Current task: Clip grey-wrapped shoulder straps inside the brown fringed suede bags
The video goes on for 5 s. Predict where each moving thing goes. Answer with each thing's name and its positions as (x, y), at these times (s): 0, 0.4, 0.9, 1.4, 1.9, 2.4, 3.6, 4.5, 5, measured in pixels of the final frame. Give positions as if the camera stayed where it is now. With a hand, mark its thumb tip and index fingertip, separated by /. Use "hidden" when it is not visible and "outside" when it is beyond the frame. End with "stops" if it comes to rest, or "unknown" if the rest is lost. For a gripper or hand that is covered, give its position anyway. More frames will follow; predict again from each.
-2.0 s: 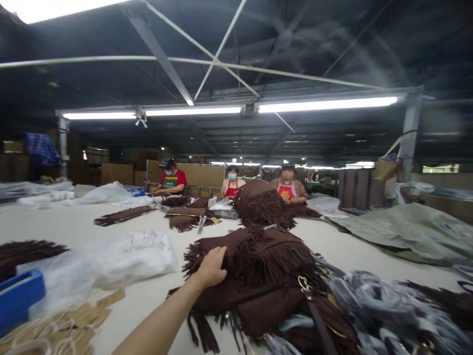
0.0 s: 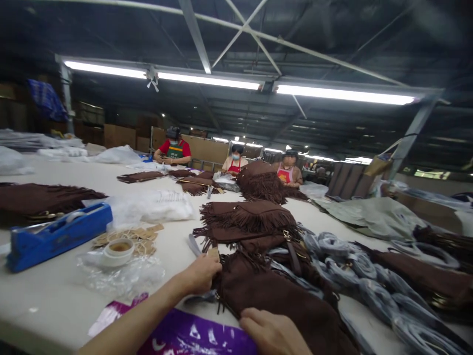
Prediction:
brown fringed suede bag: (281, 301) (284, 315) (288, 306) (257, 273) (257, 273) (257, 273) (257, 273) (257, 273) (309, 327)
left hand: (212, 279)/(220, 282) (212, 282)/(217, 286) (221, 292)/(224, 289) (150, 277)/(161, 268) (151, 276)/(166, 274) (150, 277)/(166, 270) (147, 274)/(164, 268) unknown
right hand: (256, 325)/(247, 337) (213, 310)/(215, 318) unknown

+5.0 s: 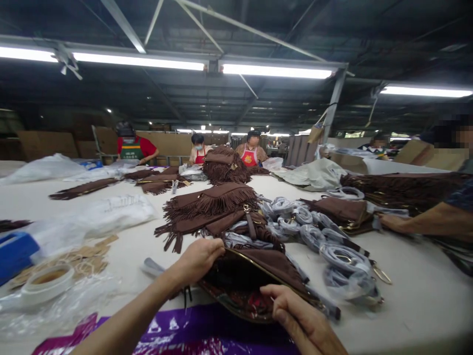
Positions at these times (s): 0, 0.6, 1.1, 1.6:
left hand: (222, 251)/(216, 263) (218, 251)/(215, 263) (213, 258)/(214, 265) (213, 258)/(215, 265)
right hand: (271, 304)/(264, 314) (228, 284)/(228, 299) (218, 281)/(213, 281) (226, 286)/(228, 297)

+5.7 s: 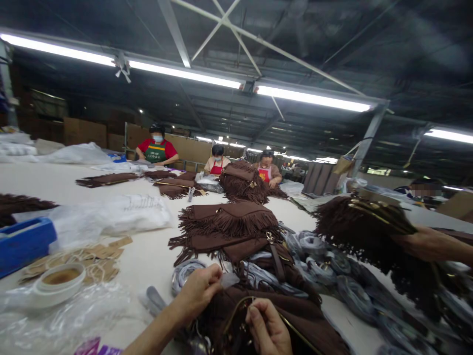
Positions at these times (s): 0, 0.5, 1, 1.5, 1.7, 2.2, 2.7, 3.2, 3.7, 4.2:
brown fringed suede bag: (277, 323) (284, 333) (279, 330) (286, 331) (292, 330) (296, 329) (296, 328) (297, 327) (301, 330) (300, 330)
coiled grey-wrapped shoulder strap: (191, 278) (190, 280) (189, 283) (194, 296) (199, 297) (204, 305) (205, 302) (206, 299) (204, 299) (202, 296)
left hand: (219, 288)/(222, 288) (216, 299)/(223, 294) (219, 294)/(220, 303) (237, 306)/(238, 309) (236, 307)/(231, 318) (240, 314)/(250, 302) (245, 305)/(237, 318) (243, 304)/(245, 313) (239, 303)/(249, 291) (236, 303)/(242, 308)
right hand: (252, 306)/(249, 321) (244, 313)/(238, 311) (248, 312)/(240, 304) (245, 307)/(240, 320) (249, 304)/(243, 314) (250, 303)/(241, 297) unknown

